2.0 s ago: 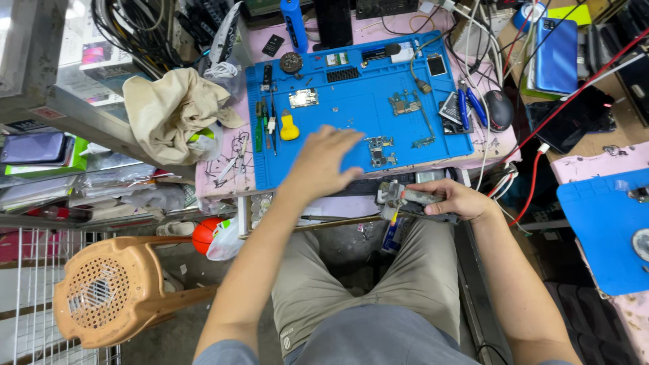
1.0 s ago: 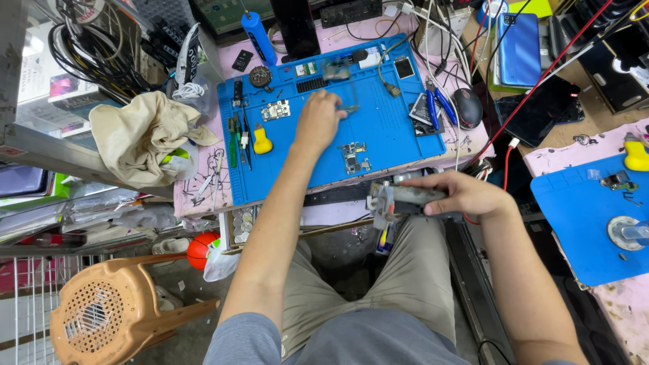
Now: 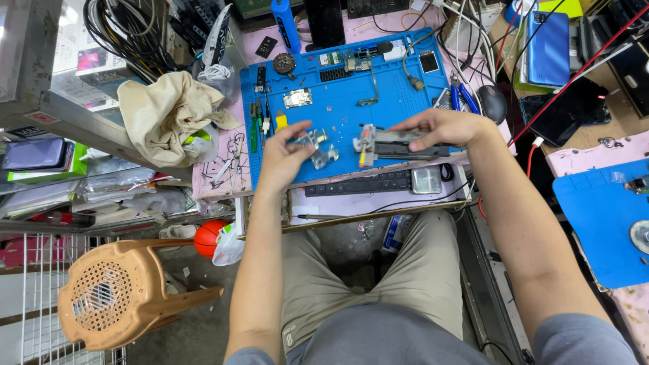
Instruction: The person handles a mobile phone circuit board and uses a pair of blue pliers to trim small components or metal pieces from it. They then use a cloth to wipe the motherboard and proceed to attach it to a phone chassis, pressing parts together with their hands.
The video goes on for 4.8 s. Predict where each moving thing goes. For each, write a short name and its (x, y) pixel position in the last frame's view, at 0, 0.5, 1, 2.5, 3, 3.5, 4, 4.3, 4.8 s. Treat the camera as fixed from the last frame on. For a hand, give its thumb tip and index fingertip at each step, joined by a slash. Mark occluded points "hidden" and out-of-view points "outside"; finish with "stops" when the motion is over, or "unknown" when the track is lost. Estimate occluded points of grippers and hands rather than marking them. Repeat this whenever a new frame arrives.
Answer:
blue-green phone motherboard: (315, 148) (348, 184) (367, 184) (382, 178) (377, 181) (376, 177) (376, 173) (377, 171) (375, 165)
left hand: (314, 149)/(310, 124) (340, 181)/(340, 166) (352, 177)/(356, 165) (346, 136)/(363, 116) (331, 153)/(338, 137) (336, 160)/(338, 138) (353, 153)/(363, 129) (369, 142)/(369, 117) (351, 145)/(365, 124)
right hand: (412, 152)/(390, 133) (403, 150)/(385, 134) (400, 178)/(397, 140) (397, 193)/(397, 176) (396, 193)/(394, 175) (395, 186)/(391, 169) (394, 179)/(389, 164) (393, 176)/(388, 161) (392, 172)/(390, 157)

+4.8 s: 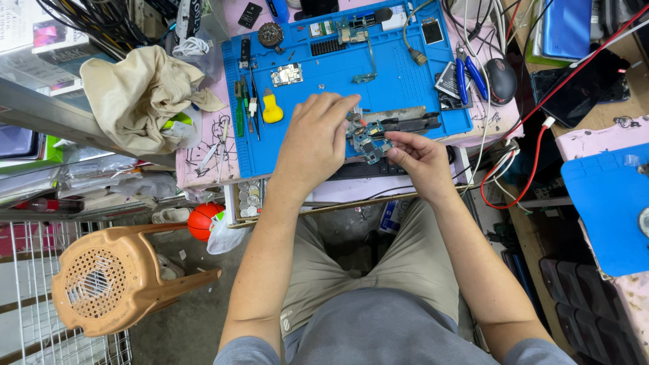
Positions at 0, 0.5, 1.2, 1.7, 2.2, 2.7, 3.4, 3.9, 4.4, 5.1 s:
left hand: (343, 125)/(359, 100) (347, 120)/(360, 103) (352, 120)/(371, 110) (334, 130)/(342, 132) (344, 126)/(365, 108) (342, 125)/(366, 116) (335, 120)/(351, 109) (305, 188)/(315, 177) outside (364, 121)/(350, 89)
right hand: (390, 152)/(388, 135) (383, 152)/(382, 135) (383, 151)/(382, 134) (385, 151)/(383, 134) (383, 151)/(381, 134) (382, 153)/(381, 135) (383, 155)/(385, 129) (364, 178)/(363, 155) (382, 171)/(381, 146) (363, 164)/(362, 128)

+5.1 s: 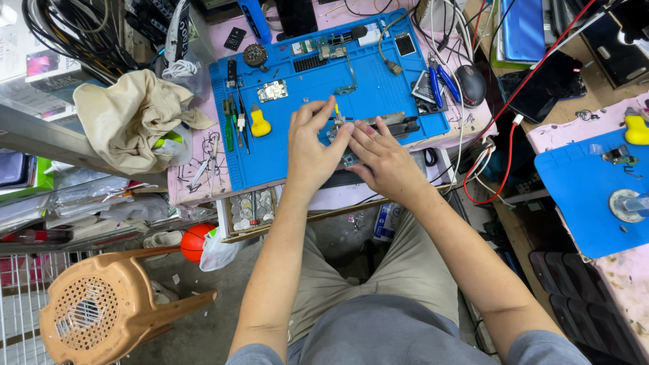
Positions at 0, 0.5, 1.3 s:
left hand: (348, 127)/(333, 98) (346, 131)/(335, 97) (302, 137)/(302, 120)
right hand: (350, 168)/(347, 134) (350, 169)/(346, 135) (438, 63)/(451, 15)

